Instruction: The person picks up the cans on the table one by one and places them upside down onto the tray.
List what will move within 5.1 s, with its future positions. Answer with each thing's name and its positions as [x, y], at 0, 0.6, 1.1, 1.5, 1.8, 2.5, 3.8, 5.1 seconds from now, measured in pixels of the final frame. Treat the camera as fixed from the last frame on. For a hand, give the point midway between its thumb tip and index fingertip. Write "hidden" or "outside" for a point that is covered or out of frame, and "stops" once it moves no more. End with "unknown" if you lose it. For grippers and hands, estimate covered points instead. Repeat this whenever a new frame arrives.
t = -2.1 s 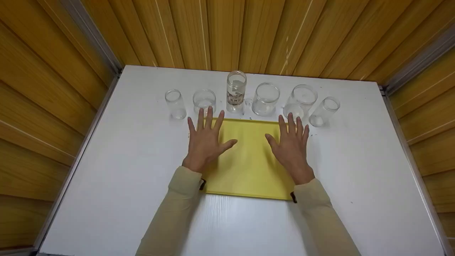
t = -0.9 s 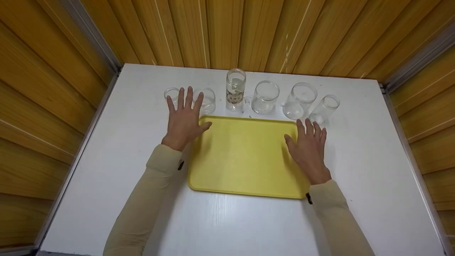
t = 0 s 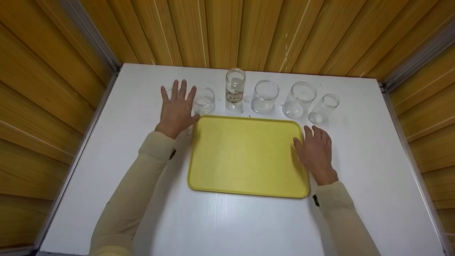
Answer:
left hand: [201, 104] [195, 103] [187, 101] [185, 99] [183, 98] [180, 97] stops
right hand: [305, 136] [308, 140] [308, 142] [308, 145] stops

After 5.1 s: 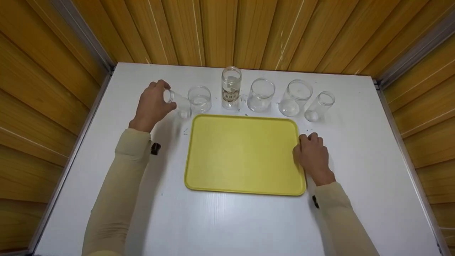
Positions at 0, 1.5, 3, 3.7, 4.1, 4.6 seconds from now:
slim clear plastic jar: [178, 104] [197, 103] [221, 109] [228, 113] [230, 114] [232, 115]
left hand: [175, 98] [189, 103] [211, 109] [218, 112] stops
right hand: [304, 144] [304, 144] [304, 144] [304, 144] [304, 144] [294, 129]

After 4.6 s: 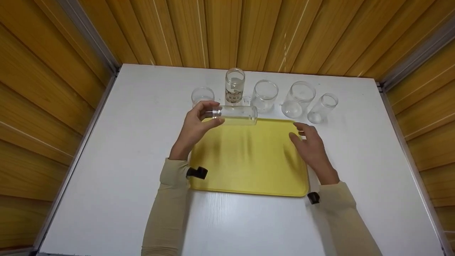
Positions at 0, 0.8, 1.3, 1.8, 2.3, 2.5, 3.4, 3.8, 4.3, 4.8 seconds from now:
slim clear plastic jar: [235, 115] [243, 118] [245, 120] [246, 121] [246, 122] [246, 122] [260, 120] [266, 122] [271, 124] [275, 127]
left hand: [225, 114] [232, 116] [234, 118] [235, 119] [235, 119] [235, 120] [225, 115] [218, 109] [211, 105] [205, 109]
right hand: [297, 130] [277, 121] [270, 121] [267, 121] [266, 122] [266, 122] [280, 120] [285, 121] [287, 123] [287, 125]

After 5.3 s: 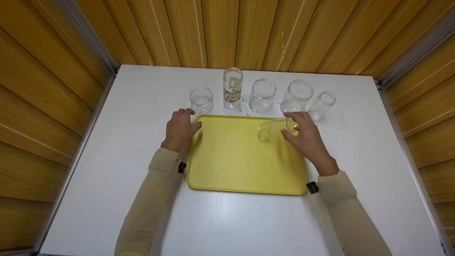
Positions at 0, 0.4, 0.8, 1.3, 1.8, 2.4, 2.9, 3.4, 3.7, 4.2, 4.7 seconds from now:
slim clear plastic jar: [277, 128] [281, 128] [284, 130] [286, 130] stops
left hand: [200, 120] [199, 125] [199, 128] stops
right hand: [288, 125] [288, 124] [290, 124] [291, 124] [291, 125] [291, 126] [289, 125] [288, 125] [287, 121] [313, 105] [328, 99]

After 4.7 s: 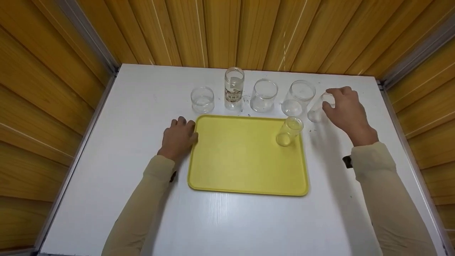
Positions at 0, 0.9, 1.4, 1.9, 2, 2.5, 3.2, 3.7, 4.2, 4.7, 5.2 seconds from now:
slim clear plastic jar: [322, 107] [322, 107] [322, 107] [322, 107] [322, 107] [323, 107] [324, 108] [327, 108] [331, 108] [332, 109] [326, 109]
right hand: [330, 100] [338, 95] [338, 93] [336, 92] [333, 90] [330, 100] [333, 99] [338, 100] [345, 101] [349, 105] [348, 107]

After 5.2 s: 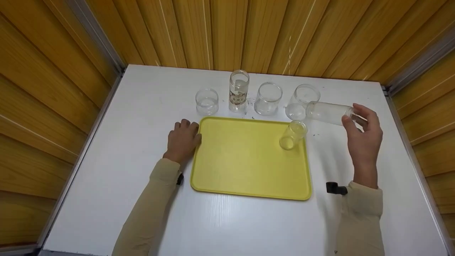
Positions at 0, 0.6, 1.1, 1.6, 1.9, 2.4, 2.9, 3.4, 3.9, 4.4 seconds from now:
slim clear plastic jar: [331, 113] [321, 113] [310, 116] [300, 120] [297, 122] [293, 124] [294, 125] [292, 126] stops
left hand: [202, 132] [202, 132] [202, 132] [202, 133] [202, 132] [202, 132] [202, 130] [217, 118] [245, 118] [264, 122]
right hand: [353, 112] [345, 113] [333, 116] [323, 120] [322, 121] [318, 123] [319, 124] [317, 124] stops

